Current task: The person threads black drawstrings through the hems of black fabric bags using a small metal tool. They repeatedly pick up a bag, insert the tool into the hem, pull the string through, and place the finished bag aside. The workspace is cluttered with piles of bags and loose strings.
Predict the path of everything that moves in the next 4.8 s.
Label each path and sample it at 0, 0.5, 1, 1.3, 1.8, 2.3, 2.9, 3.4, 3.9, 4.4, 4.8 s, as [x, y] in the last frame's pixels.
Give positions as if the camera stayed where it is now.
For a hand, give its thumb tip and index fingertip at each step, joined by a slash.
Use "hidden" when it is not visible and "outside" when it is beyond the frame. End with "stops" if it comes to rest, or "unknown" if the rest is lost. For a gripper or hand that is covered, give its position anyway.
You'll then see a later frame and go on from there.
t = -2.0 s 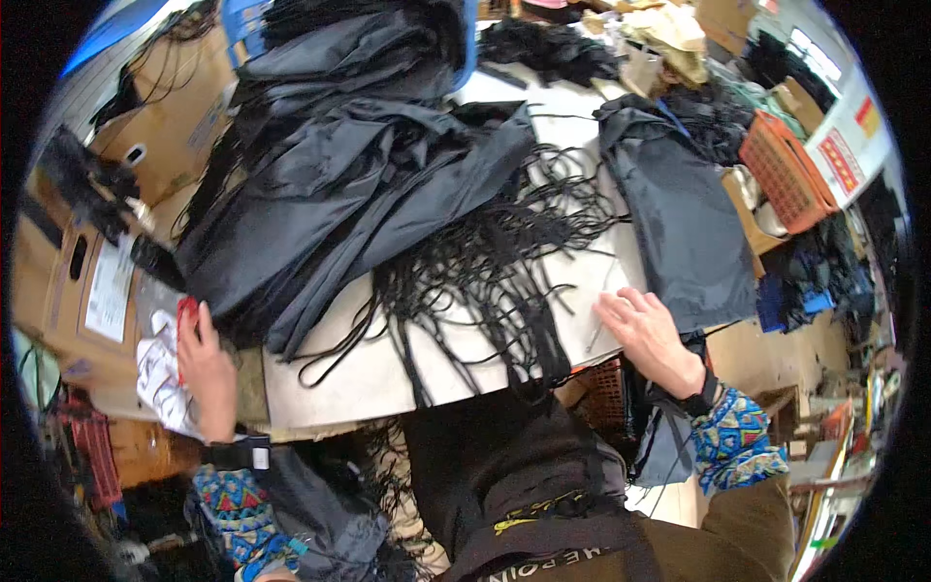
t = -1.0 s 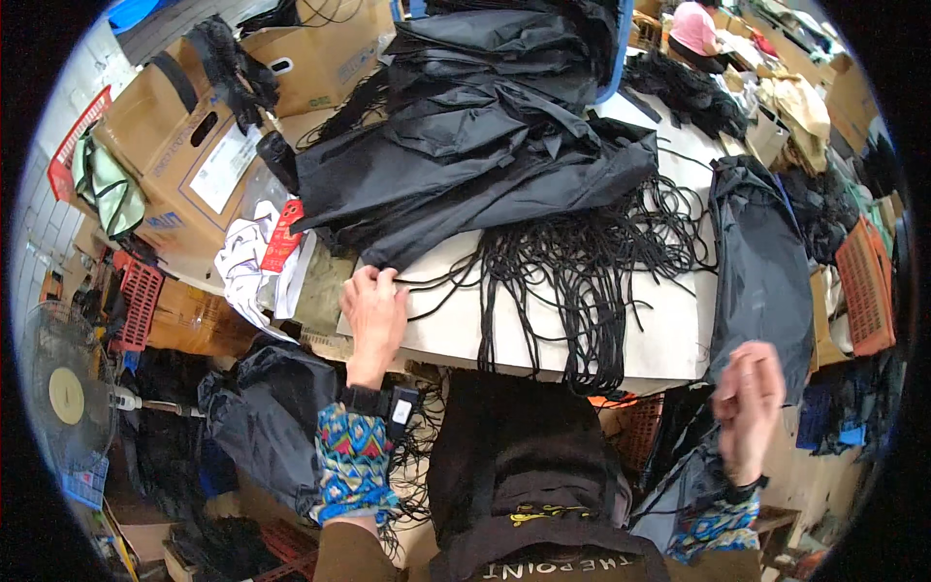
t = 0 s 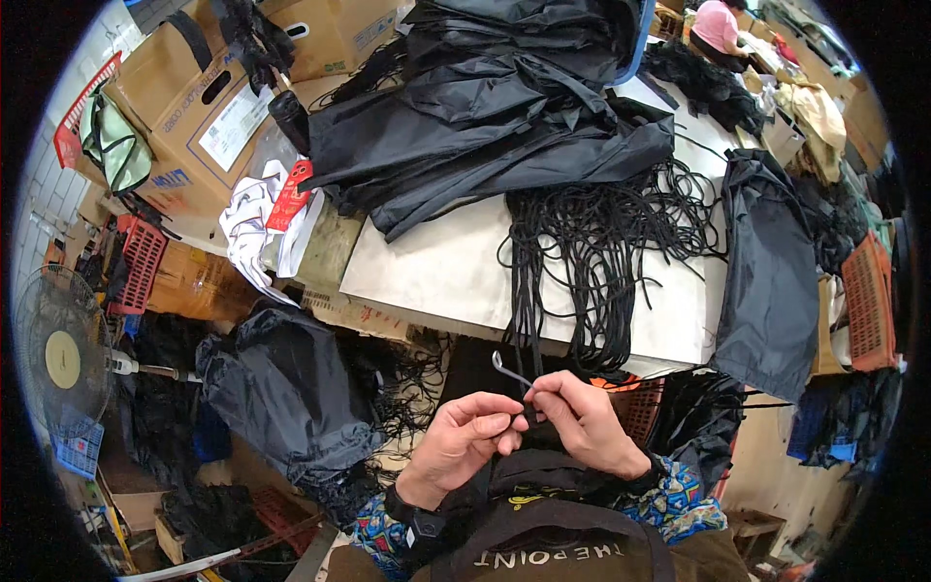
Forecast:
thin metal threading tool: [527, 383] [532, 381] [560, 406] [571, 429] [589, 450] [536, 539] [574, 387] [578, 315] [632, 305] [613, 349] [590, 348]
black fabric bag: [451, 134] [451, 134] [451, 134] [451, 134] [451, 134] [451, 134] [449, 129] [556, 261] [562, 254] [587, 248] [601, 251]
black drawstring: [532, 356] [541, 357] [520, 372] [547, 407] [575, 425] [510, 494] hidden hidden [588, 279] [622, 341] [608, 339]
left hand: [495, 422]/[514, 403] [499, 386]/[518, 376] [510, 413]/[520, 399] [528, 438]/[538, 434] [536, 445]/[543, 428] [373, 361]/[375, 356] [366, 178]/[371, 167] [554, 370]/[560, 338] [495, 359]/[475, 339] [531, 342]/[533, 360] [559, 358]/[565, 372]
right hand: [538, 399]/[532, 392] [544, 398]/[541, 391] [576, 420]/[564, 408] [588, 446]/[579, 427] [590, 461]/[577, 443] [549, 530]/[531, 529] [586, 398]/[578, 395] [584, 324]/[581, 317] [609, 293]/[607, 287] [615, 367]/[619, 352] [589, 368]/[597, 350]

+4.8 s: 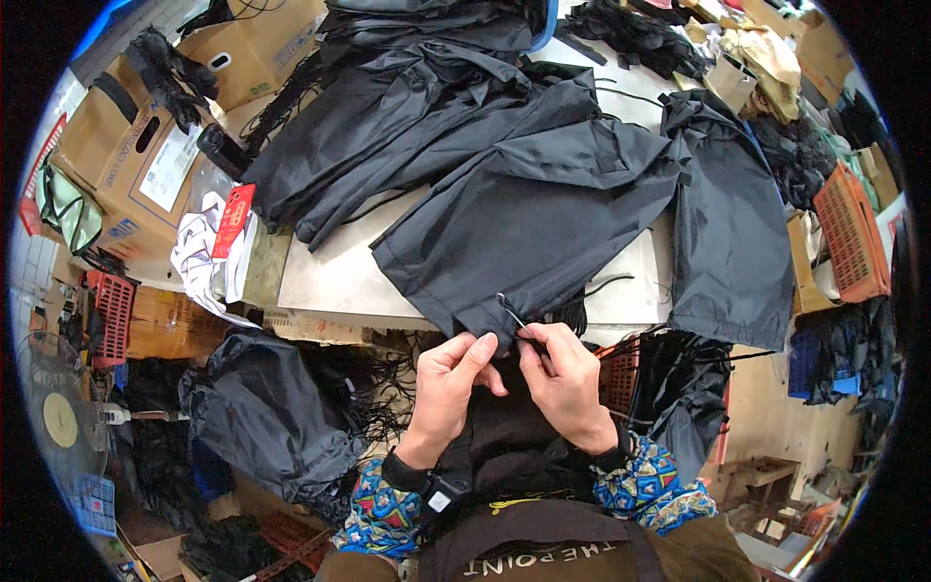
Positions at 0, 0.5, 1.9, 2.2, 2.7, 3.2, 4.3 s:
thin metal threading tool: [524, 326] [560, 383] [487, 361] [491, 380] [298, 139] [723, 378] [636, 335]
black fabric bag: [527, 223] [520, 228] [467, 252] [475, 230] [471, 198] [565, 233] [572, 217]
black drawstring: [515, 316] [527, 356] [488, 364] [404, 270] [275, 111] [683, 373] [616, 355]
left hand: [488, 341]/[500, 355] [481, 330]/[493, 337] [373, 314]/[388, 336] [400, 313]/[423, 340] [450, 329]/[444, 317] [516, 354]/[527, 338] [586, 362]/[575, 364]
right hand: [525, 347]/[529, 326] [551, 383]/[547, 368] [524, 388]/[520, 373] [504, 377]/[499, 375] [480, 354]/[469, 348] [712, 391]/[711, 351] [633, 355]/[622, 355]

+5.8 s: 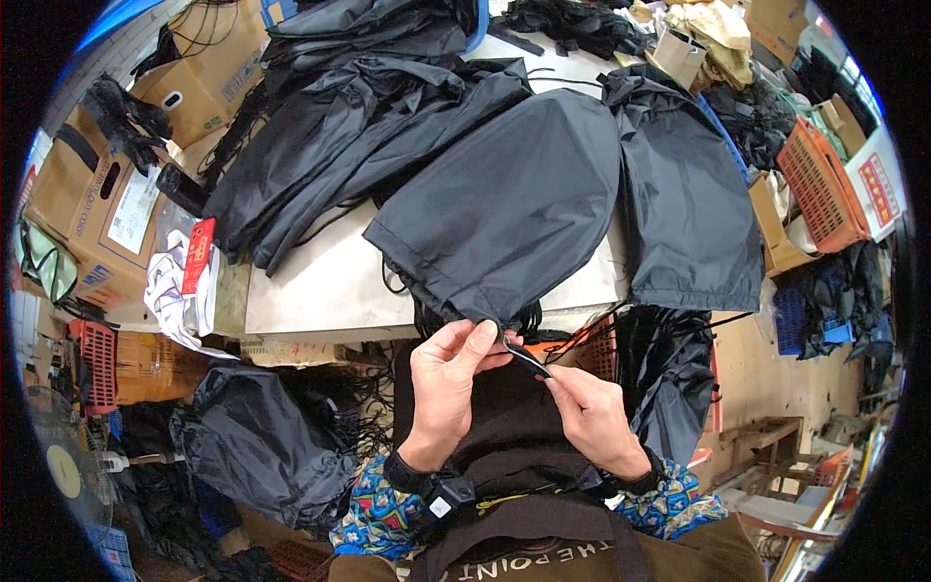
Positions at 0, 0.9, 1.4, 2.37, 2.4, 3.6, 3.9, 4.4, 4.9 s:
thin metal threading tool: [541, 370] [513, 356] [537, 374] [513, 186] [527, 185] [644, 258] [556, 288] [537, 326] [561, 301]
black fabric bag: [502, 207] [476, 197] [464, 207] [488, 221] [490, 221] [387, 213] [413, 205] [302, 204] [302, 219]
black drawstring: [527, 362] [495, 352] [499, 368] [470, 187] [482, 185] [371, 413] [337, 425] [259, 386] [266, 347]
left hand: [486, 323]/[497, 326] [406, 304]/[419, 306] [390, 288]/[412, 304] [484, 357]/[487, 342] [486, 356]/[487, 341] [412, 287]/[451, 282] [354, 281]/[381, 311] [278, 305]/[277, 307] [312, 394]/[310, 382]
right hand: [551, 385]/[550, 370] [579, 392]/[575, 376] [569, 389]/[561, 375] [511, 231]/[489, 188] [512, 240]/[480, 209] [638, 297]/[648, 260] [547, 300]/[539, 270] [520, 333]/[529, 318] [517, 311]/[513, 314]

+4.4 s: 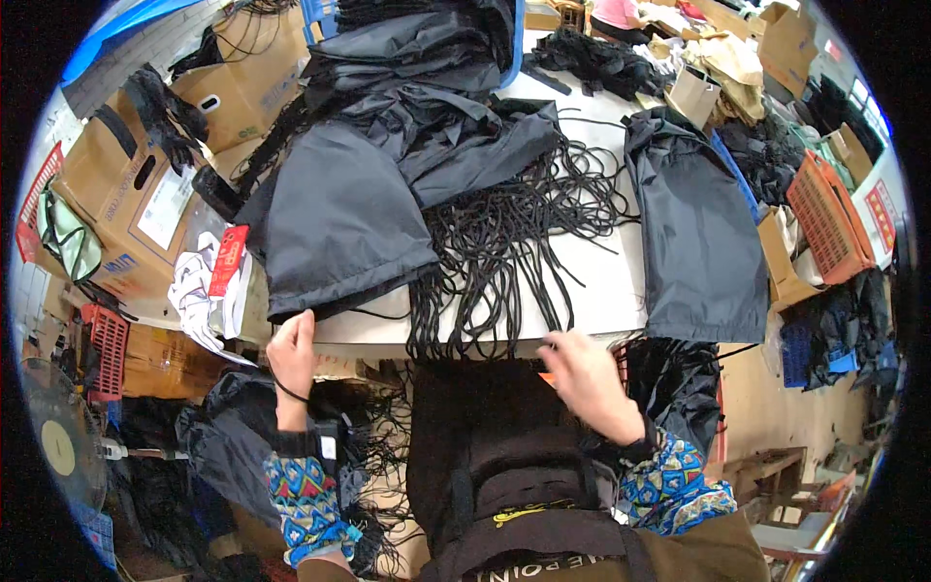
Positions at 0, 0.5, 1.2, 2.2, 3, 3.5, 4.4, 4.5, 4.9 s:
thin metal threading tool: [560, 349] [585, 326] [577, 367] hidden [500, 421] [498, 432] [493, 511] [518, 499] [468, 360]
black fabric bag: [345, 221] [344, 236] [344, 236] [344, 236] [344, 236] [344, 236] [331, 229] [333, 232] [361, 271]
black drawstring: [291, 391] [304, 354] [304, 354] [304, 354] [304, 354] [304, 354] [304, 354] [305, 361] [298, 374]
black drawstring: hidden [546, 315] [510, 373] [526, 400] [470, 420] [469, 421] [499, 404] [487, 398] [464, 365]
left hand: [309, 317]/[306, 319] [337, 405]/[335, 394] [525, 428]/[529, 418] [430, 402]/[441, 388] [462, 422]/[468, 416] [466, 426]/[477, 421] [411, 261]/[417, 279] [411, 269]/[413, 280] [377, 350]/[388, 351]
right hand: [545, 355]/[553, 342] [545, 334]/[540, 337] [518, 389]/[515, 375] [533, 460]/[529, 457] [508, 428]/[504, 424] [503, 436]/[500, 430] [506, 505]/[501, 502] [525, 492]/[525, 487] [470, 376]/[470, 380]

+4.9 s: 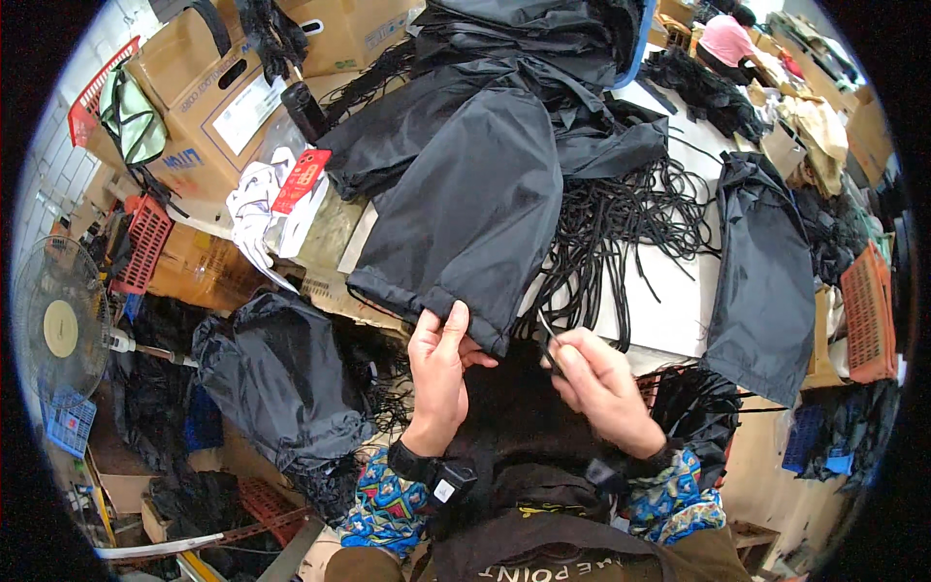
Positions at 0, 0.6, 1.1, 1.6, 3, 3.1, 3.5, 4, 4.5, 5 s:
thin metal threading tool: [553, 338] [541, 333] [571, 388] [540, 341] [755, 262] [841, 330] [715, 301] [606, 281] [611, 271] [575, 290]
black fabric bag: [468, 218] [476, 215] [476, 218] [454, 195] [616, 196] [650, 217] [567, 273] stops
black drawstring: [371, 306] [378, 304] [379, 308] [362, 288] hidden hidden hidden hidden hidden hidden
black drawstring: [547, 342] [533, 330] [519, 357] [540, 349] [663, 246] [738, 310] [521, 263] [520, 371] [583, 356] [608, 345]
left hand: [460, 303]/[469, 308] [479, 329]/[486, 336] [501, 334]/[504, 339] [447, 293]/[455, 314] [588, 335]/[584, 332] [549, 333]/[553, 327] [447, 320]/[475, 299] [473, 363]/[457, 367] [375, 429]/[387, 425] [415, 350]/[407, 336]
right hand: [553, 354]/[546, 359] [539, 348]/[541, 339] [529, 372]/[542, 376] [622, 381]/[617, 364] [741, 281]/[710, 237] [837, 330]/[823, 296] [791, 384]/[781, 377] [606, 292]/[593, 296] [607, 280]/[596, 288] unknown

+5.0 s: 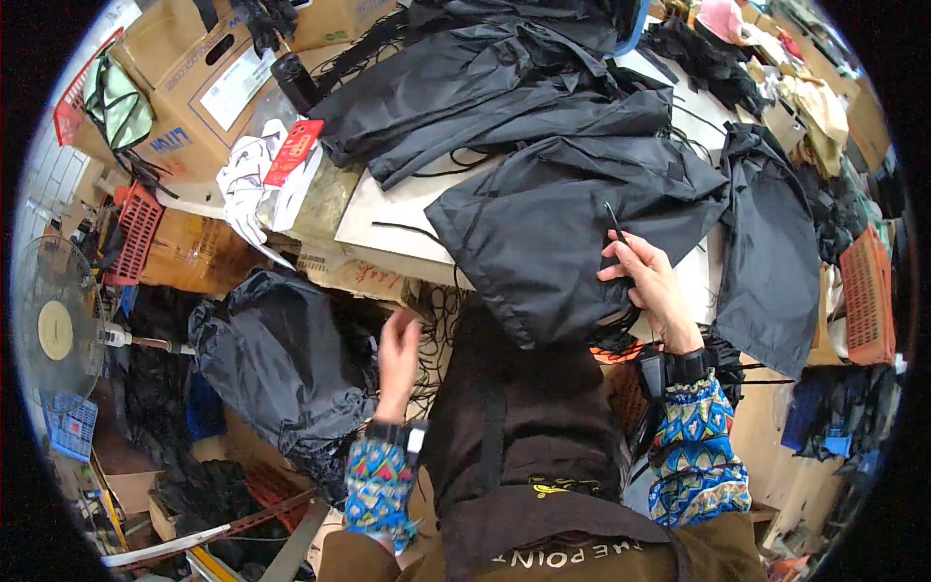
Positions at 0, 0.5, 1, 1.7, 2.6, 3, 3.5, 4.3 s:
thin metal threading tool: [581, 253] [532, 278] [659, 269] [634, 209] [715, 274] [592, 302] [621, 305] [603, 335]
black fabric bag: [567, 236] [607, 229] [569, 241] [549, 264] [460, 198] [584, 211] [586, 187] [581, 188]
black drawstring: [611, 313] [513, 304] [605, 232] [593, 250] [538, 344] [589, 297] [617, 299] [591, 323]
left hand: [414, 324]/[405, 310] [493, 328]/[489, 328] [291, 397]/[304, 409] [478, 361]/[461, 325] [293, 249]/[301, 244] [543, 294]/[549, 289] [563, 292]/[573, 300] [568, 286]/[569, 296]

